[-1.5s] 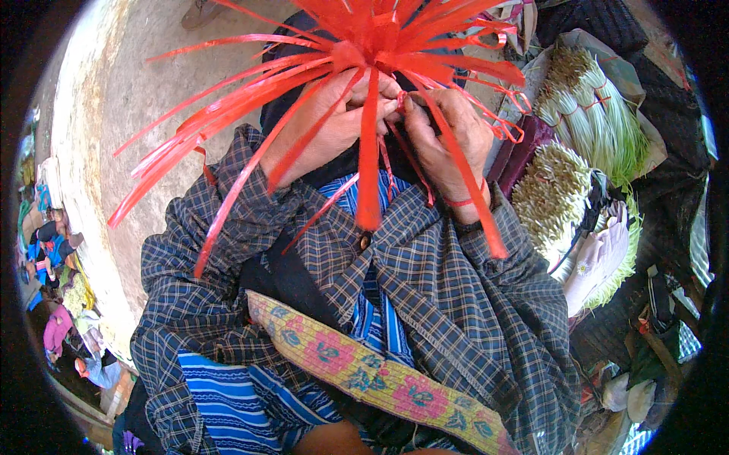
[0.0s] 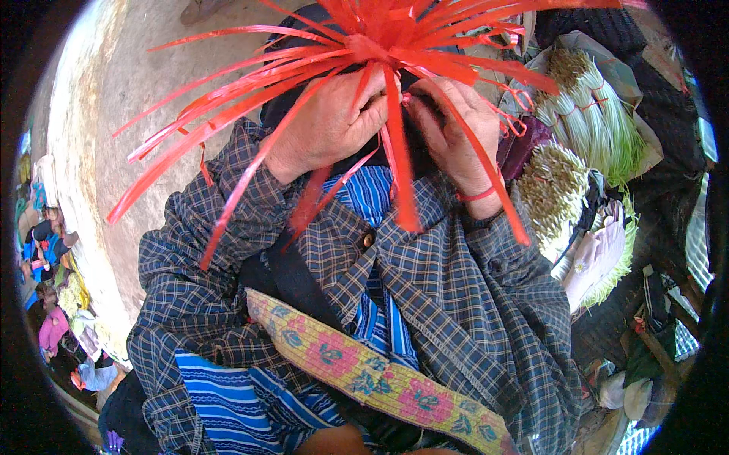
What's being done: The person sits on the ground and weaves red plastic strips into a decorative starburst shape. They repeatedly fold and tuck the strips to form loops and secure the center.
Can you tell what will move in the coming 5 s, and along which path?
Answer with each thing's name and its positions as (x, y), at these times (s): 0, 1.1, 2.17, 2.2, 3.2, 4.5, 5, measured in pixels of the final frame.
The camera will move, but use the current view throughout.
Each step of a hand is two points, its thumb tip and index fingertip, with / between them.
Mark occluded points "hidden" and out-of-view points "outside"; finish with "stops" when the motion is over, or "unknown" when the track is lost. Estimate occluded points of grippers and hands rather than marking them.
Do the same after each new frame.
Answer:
left hand: (397, 101)/(395, 89) (356, 203)/(379, 185) (409, 180)/(431, 169) (410, 179)/(431, 168) (423, 163)/(452, 151) (407, 107)/(412, 101) (415, 117)/(412, 112)
right hand: (417, 99)/(420, 85) (523, 161)/(534, 139) (451, 208)/(452, 194) (450, 207)/(452, 193) (454, 168)/(442, 176) (421, 124)/(427, 115) (420, 120)/(430, 102)

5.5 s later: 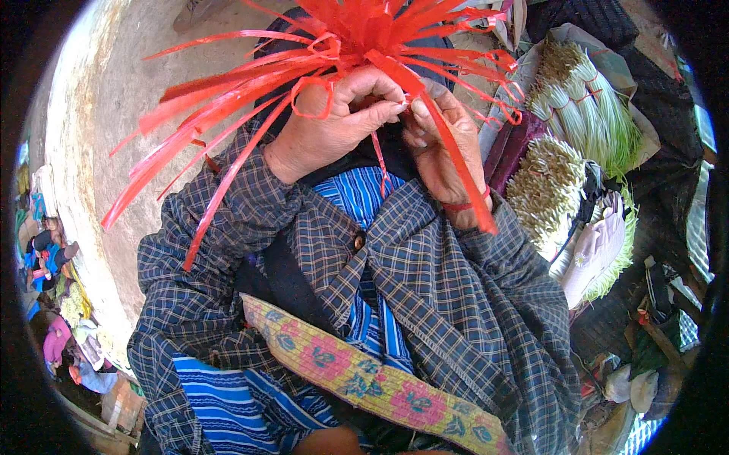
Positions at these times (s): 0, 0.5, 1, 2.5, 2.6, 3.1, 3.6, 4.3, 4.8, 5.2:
left hand: (398, 110)/(400, 102) (398, 112)/(396, 110) (377, 87)/(388, 88) (387, 98)/(393, 87) (384, 97)/(392, 86) (378, 107)/(377, 95) (384, 104)/(378, 92) (380, 106)/(376, 92) (377, 105)/(374, 94) (376, 109)/(370, 97)
right hand: (420, 103)/(418, 83) (409, 101)/(410, 97) (401, 104)/(400, 87) (401, 100)/(412, 93) (400, 99)/(412, 96) (395, 108)/(399, 95) (400, 97)/(409, 90) (396, 101)/(400, 87) (391, 112)/(393, 111) (390, 112)/(395, 97)

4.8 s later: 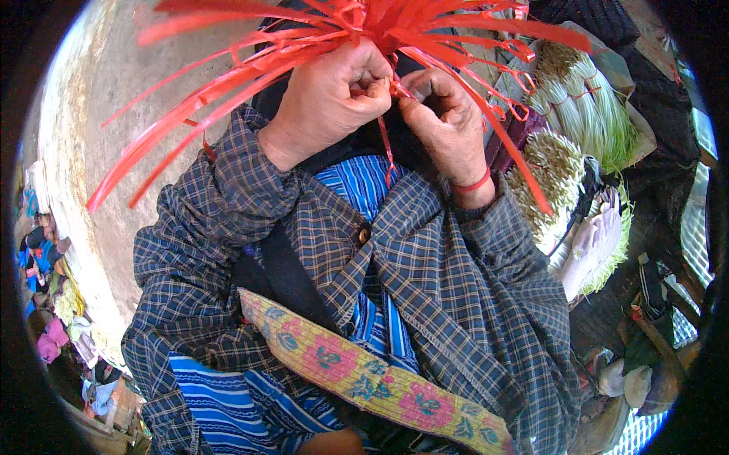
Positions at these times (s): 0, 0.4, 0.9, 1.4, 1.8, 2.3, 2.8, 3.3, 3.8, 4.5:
left hand: (386, 90)/(383, 78) (384, 94)/(380, 81) (384, 99)/(380, 87) (385, 95)/(381, 82) (379, 99)/(374, 90) (387, 99)/(390, 88) (386, 127)/(379, 125) (349, 184)/(358, 156) (410, 207)/(423, 189) (412, 119)/(423, 106)
right hand: (400, 97)/(402, 96) (399, 97)/(404, 82) (402, 93)/(409, 84) (404, 96)/(397, 92) (395, 102)/(408, 101) (419, 81)/(423, 79) (418, 101)/(421, 93) (461, 129)/(463, 99) (439, 100)/(455, 75) (475, 150)/(481, 144)

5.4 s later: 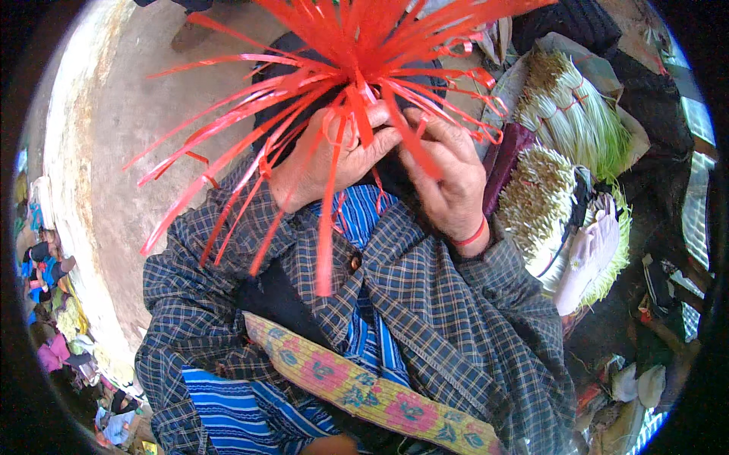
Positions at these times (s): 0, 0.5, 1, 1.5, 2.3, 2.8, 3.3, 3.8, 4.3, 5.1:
left hand: (395, 134)/(394, 128) (388, 117)/(388, 119) (387, 129)/(385, 129) (384, 126)/(385, 118) (373, 107)/(379, 113) (380, 126)/(381, 112) (377, 120)/(386, 111) (380, 123)/(375, 115) stops
right hand: (407, 156)/(410, 145) (394, 135)/(401, 125) (398, 129)/(405, 112) (405, 120)/(401, 101) (395, 123)/(393, 107) (393, 123)/(398, 111) (392, 125)/(397, 112) (399, 112)/(401, 92) (409, 101)/(416, 86) (408, 98)/(413, 88)

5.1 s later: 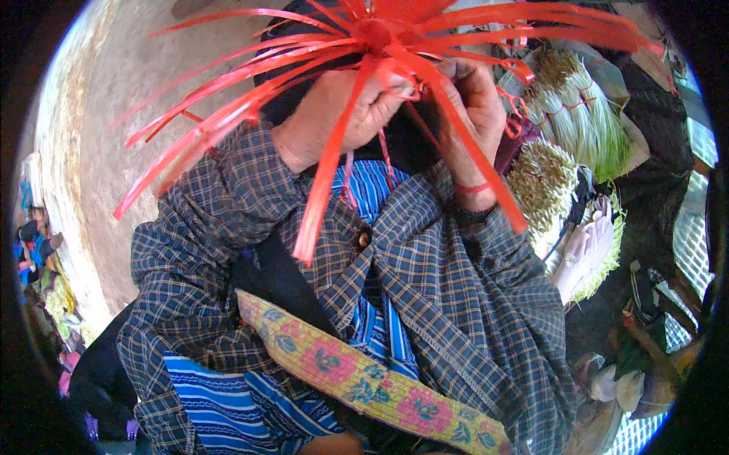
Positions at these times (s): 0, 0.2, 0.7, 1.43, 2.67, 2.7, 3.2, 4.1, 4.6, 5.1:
red plastic strip starburst bundle: (380, 36) (385, 38) (381, 40) (378, 44) (391, 48) (392, 48) (390, 49) (386, 47) stops
left hand: (405, 94)/(398, 91) (398, 99)/(395, 87) (401, 133)/(402, 126) (441, 281)/(455, 271) (417, 114)/(424, 103) (418, 113)/(424, 101) (427, 114)/(432, 104) (417, 133)/(413, 131) (420, 119)/(419, 119) (414, 97)/(416, 103)
right hand: (433, 76)/(439, 66) (428, 82)/(436, 64) (429, 108)/(426, 95) (447, 107)/(456, 96) (478, 166)/(477, 159) (470, 167)/(467, 161) (447, 149)/(456, 136) (440, 117)/(437, 112) (438, 118)/(431, 100) (431, 110)/(433, 93)

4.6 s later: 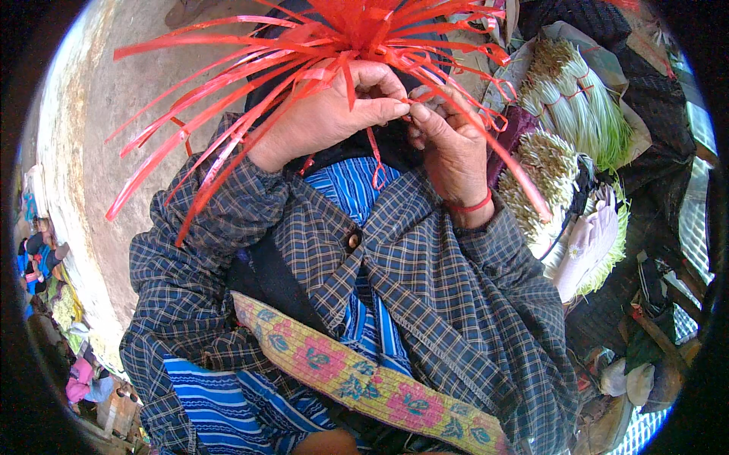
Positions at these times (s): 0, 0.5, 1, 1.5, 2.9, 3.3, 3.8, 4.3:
red plastic strip starburst bundle: (364, 41) (361, 41) (359, 39) (380, 31) (394, 14) (392, 13) (393, 18) (365, 37)
left hand: (403, 111)/(403, 112) (396, 89)/(399, 95) (397, 110)/(392, 105) (400, 94)/(406, 88) (411, 75)/(408, 68) (418, 84)/(408, 79) (422, 82)/(411, 83) (390, 135)/(402, 120)
right hand: (422, 109)/(415, 92) (415, 101)/(415, 83) (404, 106)/(400, 83) (427, 95)/(427, 74) (443, 62)/(445, 43) (460, 58)/(463, 46) (457, 74)/(456, 55) (420, 115)/(419, 107)

